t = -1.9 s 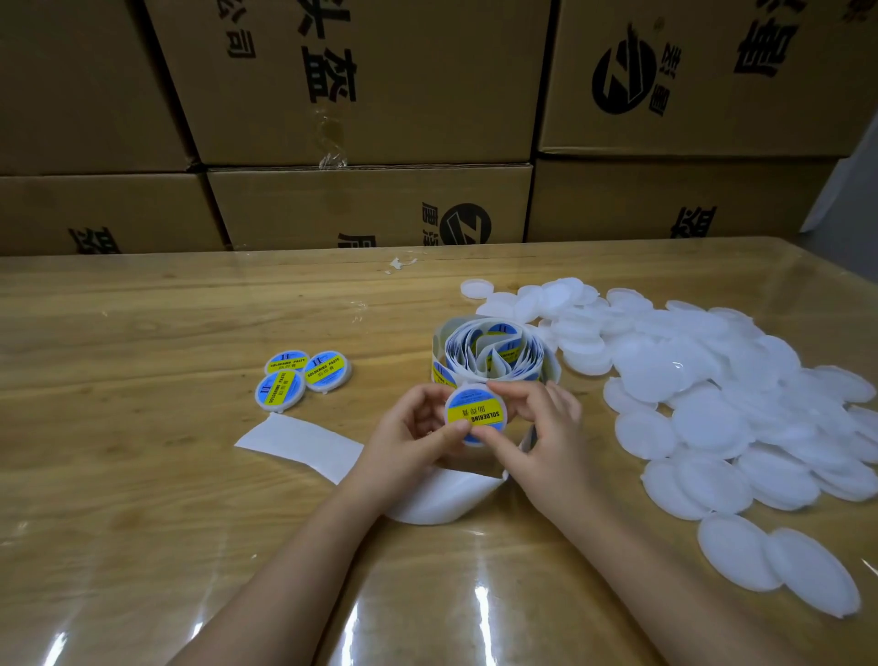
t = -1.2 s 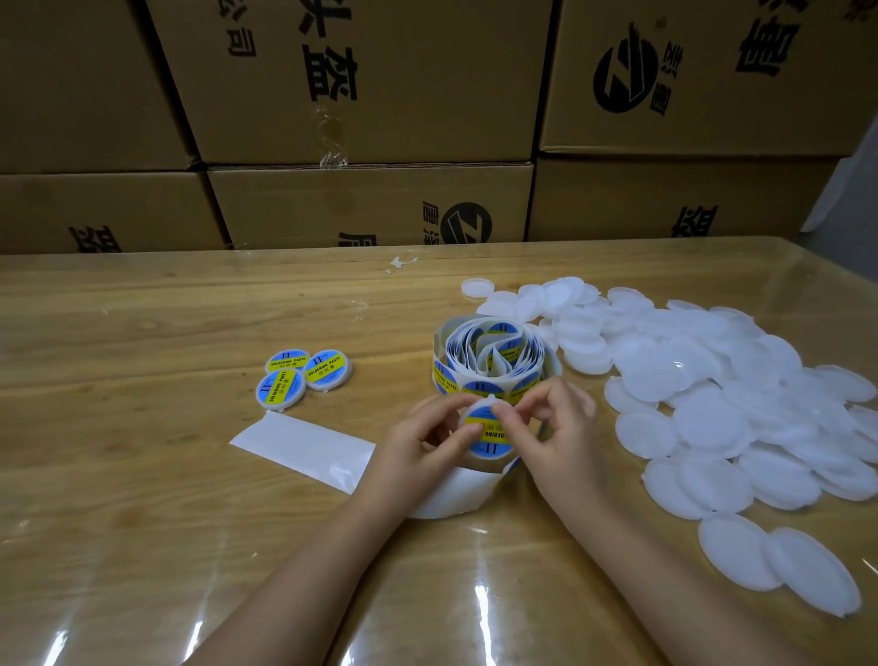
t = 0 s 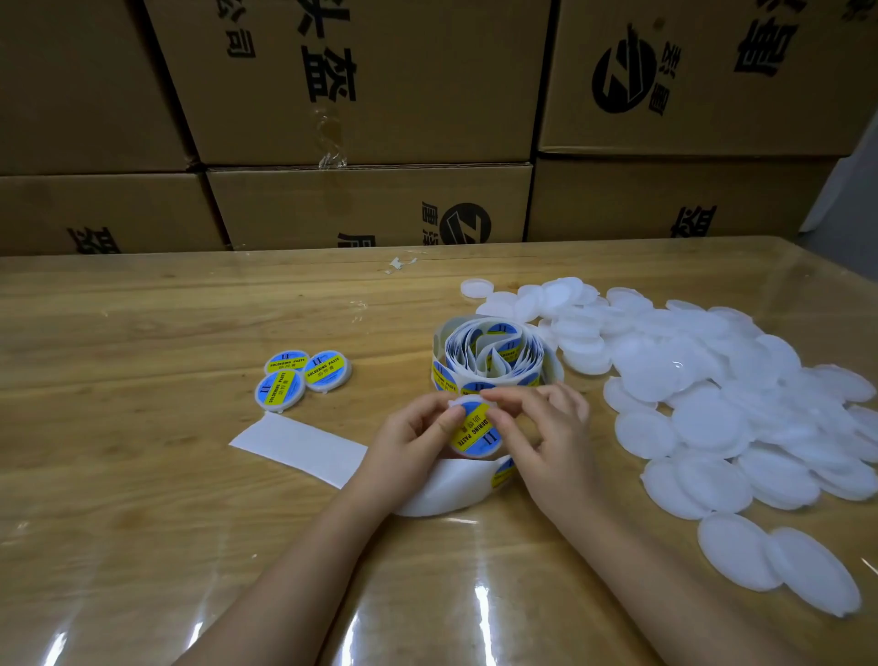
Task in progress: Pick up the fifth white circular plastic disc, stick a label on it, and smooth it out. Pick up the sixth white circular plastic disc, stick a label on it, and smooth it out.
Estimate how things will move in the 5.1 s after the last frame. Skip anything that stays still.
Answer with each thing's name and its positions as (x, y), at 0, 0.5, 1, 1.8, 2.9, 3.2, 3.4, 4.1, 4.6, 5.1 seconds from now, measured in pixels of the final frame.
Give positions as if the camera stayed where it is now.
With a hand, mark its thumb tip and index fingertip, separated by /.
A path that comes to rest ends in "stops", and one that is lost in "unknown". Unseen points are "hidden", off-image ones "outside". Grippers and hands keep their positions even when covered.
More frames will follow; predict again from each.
white plastic disc with blue and yellow label: (475, 427) (474, 417) (473, 408) (427, 378) (326, 394) (316, 371) stops
round blue and yellow sticker: hidden hidden hidden (488, 456) (488, 456) (488, 456) (488, 456) (498, 455) (479, 437) (473, 442)
left hand: (462, 410)/(478, 404) (462, 423)/(458, 415) (459, 423)/(464, 410) (414, 389)/(411, 382) (329, 405)/(324, 416) (327, 404)/(320, 402) (329, 400)/(325, 390) (499, 459)/(492, 449) (470, 436)/(470, 425) (447, 418)/(467, 409)
right hand: (489, 404)/(480, 390) (484, 407)/(485, 390) (481, 418)/(478, 374) (542, 402)/(508, 368) (536, 421)/(502, 422) (537, 421)/(502, 424) (534, 421)/(501, 423) (545, 428)/(506, 396) (540, 424)/(510, 380) (575, 409)/(561, 371)

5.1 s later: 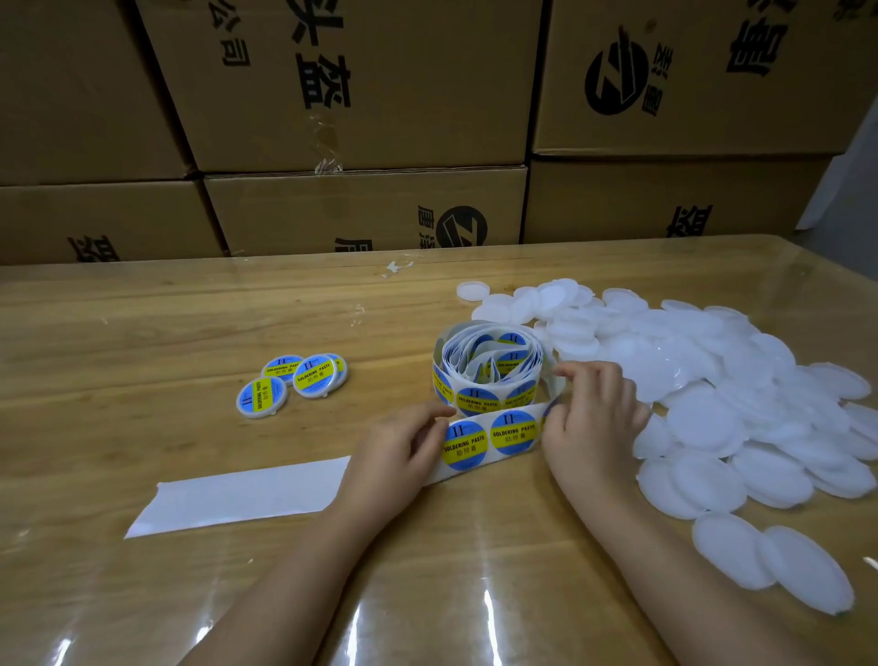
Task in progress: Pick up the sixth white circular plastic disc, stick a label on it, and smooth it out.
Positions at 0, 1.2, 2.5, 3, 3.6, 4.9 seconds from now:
white plastic disc: (649, 435) hidden (467, 428) (443, 409) (457, 417) (467, 424)
round blue and yellow sticker: (464, 445) (475, 457) (455, 475) (440, 483) (438, 477) (423, 505)
left hand: (442, 421)/(462, 412) (470, 433)/(480, 418) (441, 409)/(442, 436) (421, 394)/(430, 420) (439, 403)/(435, 432) (462, 421)/(453, 446)
right hand: (570, 410)/(556, 373) (581, 421)/(575, 405) (534, 392)/(548, 426) (494, 425)/(510, 450) (468, 449)/(467, 448) (444, 461)/(428, 453)

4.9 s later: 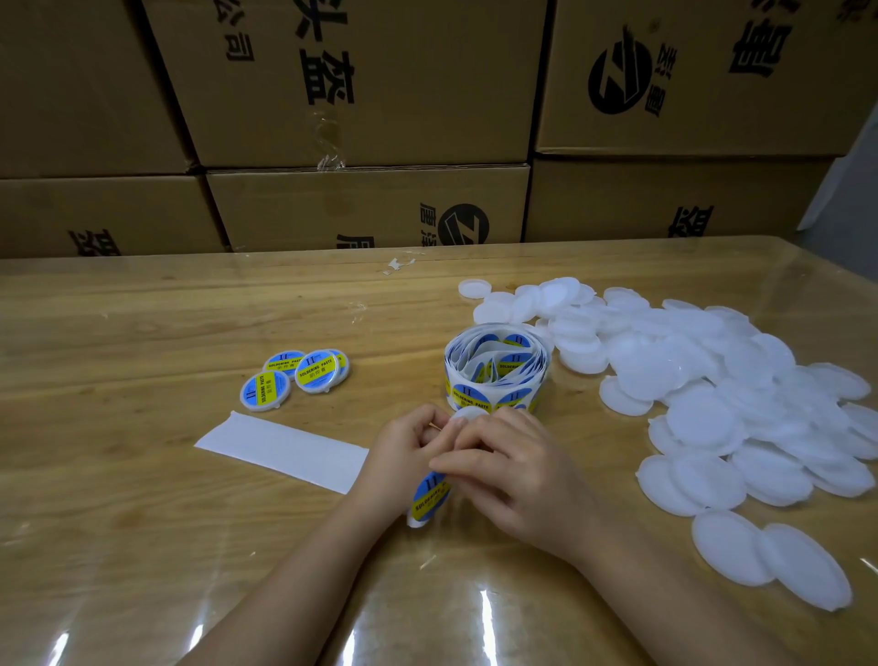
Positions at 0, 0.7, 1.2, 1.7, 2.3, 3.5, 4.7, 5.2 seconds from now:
white plastic disc: (469, 420) (463, 423) (458, 392) (471, 402) (471, 404) (476, 413) (454, 389) (461, 390)
round blue and yellow sticker: (429, 496) (453, 425) (489, 394) (477, 406) (477, 407) (482, 413) (454, 389) (461, 390)
left hand: (464, 417)/(455, 442) (451, 417)/(447, 435) (444, 403)/(457, 403) (455, 412)/(465, 409) (456, 414)/(467, 411) (471, 434)/(475, 431) (427, 397)/(453, 402) (435, 398)/(457, 406)
right hand: (447, 456)/(430, 448) (489, 415)/(483, 411) (505, 395)/(506, 393) (492, 405)/(497, 400) (493, 404)/(495, 398) (492, 407)/(498, 402) (498, 395)/(474, 383) (466, 417)/(440, 397)

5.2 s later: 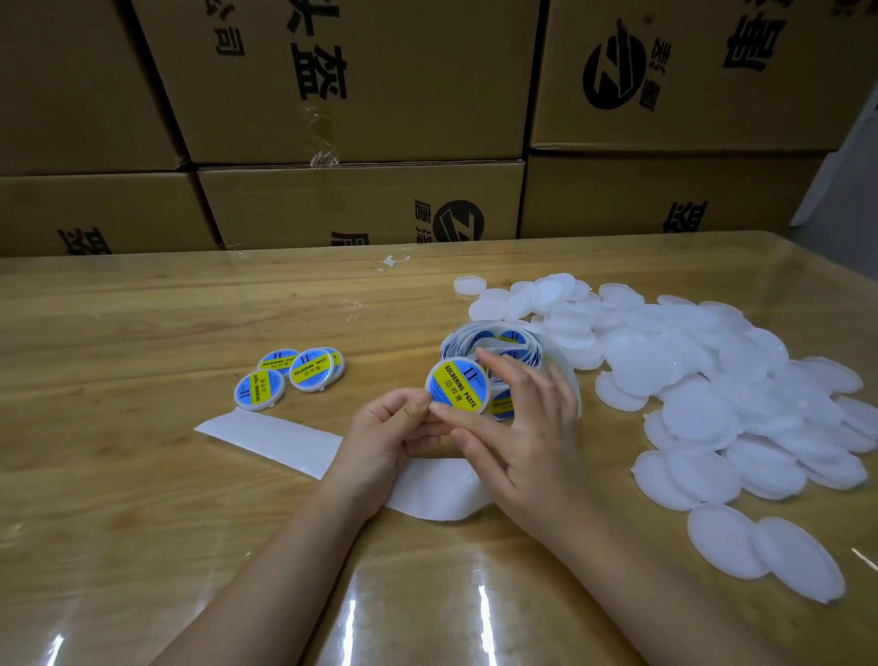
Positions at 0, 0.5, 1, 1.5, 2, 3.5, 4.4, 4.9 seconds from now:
white plastic disc: (457, 387) (461, 402) (462, 402) (440, 383) (466, 411) (466, 415) (476, 405) (459, 413)
round blue and yellow sticker: (457, 387) (461, 402) (462, 402) (440, 383) (466, 411) (466, 415) (476, 405) (459, 413)
left hand: (431, 395)/(453, 403) (447, 400)/(446, 420) (437, 398)/(450, 416) (408, 388)/(425, 401) (442, 403)/(447, 424) (441, 404)/(451, 426) (448, 405)/(463, 415) (447, 412)/(456, 412)
right hand: (462, 414)/(436, 394) (484, 399)/(462, 376) (464, 415)/(437, 392) (486, 405)/(459, 392) (480, 403)/(455, 384) (483, 404)/(461, 396) (462, 418)/(475, 369) (465, 415)/(468, 379)

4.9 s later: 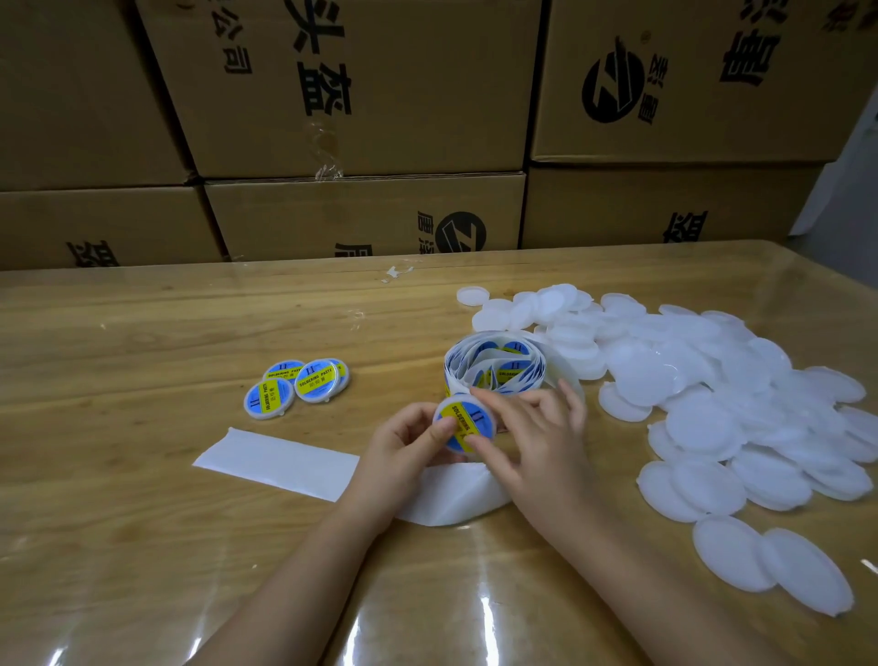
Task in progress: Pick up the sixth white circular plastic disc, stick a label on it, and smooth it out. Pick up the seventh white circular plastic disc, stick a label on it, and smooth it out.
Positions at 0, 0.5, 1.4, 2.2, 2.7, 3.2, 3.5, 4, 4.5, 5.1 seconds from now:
white plastic disc: (464, 424) (464, 425) (480, 433) (462, 431) (460, 424) (469, 428) (470, 427) (361, 387) (317, 401) (317, 374)
round blue and yellow sticker: (464, 424) (464, 425) (480, 433) (462, 431) (460, 424) (469, 428) (470, 427) (361, 387) (317, 401) (317, 374)
left hand: (452, 423)/(461, 424) (452, 423)/(463, 422) (466, 440)/(475, 419) (457, 423)/(473, 415) (445, 415)/(457, 401) (455, 425)/(458, 406) (449, 421)/(458, 406) (348, 384)/(348, 381) (301, 405)/(285, 397) (333, 408)/(324, 418)
right hand: (470, 426)/(473, 390) (479, 421)/(481, 400) (499, 407)/(503, 423) (480, 421)/(471, 399) (464, 437)/(471, 394) (470, 429)/(476, 394) (487, 416)/(479, 394) (490, 422)/(481, 405) (489, 429)/(481, 415) (491, 428)/(484, 419)

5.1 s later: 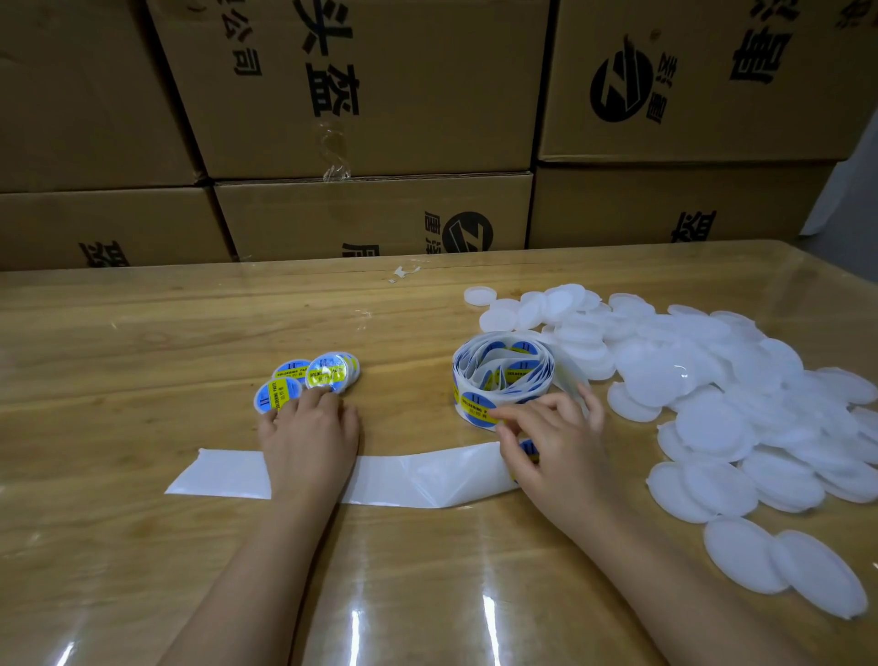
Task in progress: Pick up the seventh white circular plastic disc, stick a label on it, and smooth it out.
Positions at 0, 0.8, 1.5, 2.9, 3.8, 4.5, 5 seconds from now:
white plastic disc: (650, 376) (650, 376) (650, 376) (650, 376) hidden (478, 411) (461, 407)
left hand: (342, 407)/(333, 417) (486, 452)/(483, 457) (453, 456)/(440, 470) (437, 435)/(453, 433) (434, 436)/(455, 421) (454, 428)/(468, 407) (437, 414)/(450, 418)
right hand: (500, 428)/(493, 419) (537, 395)/(517, 391) (544, 391)/(535, 384) (555, 408)/(551, 368) (585, 407)/(570, 392) (495, 430)/(494, 436) (521, 424)/(494, 389)

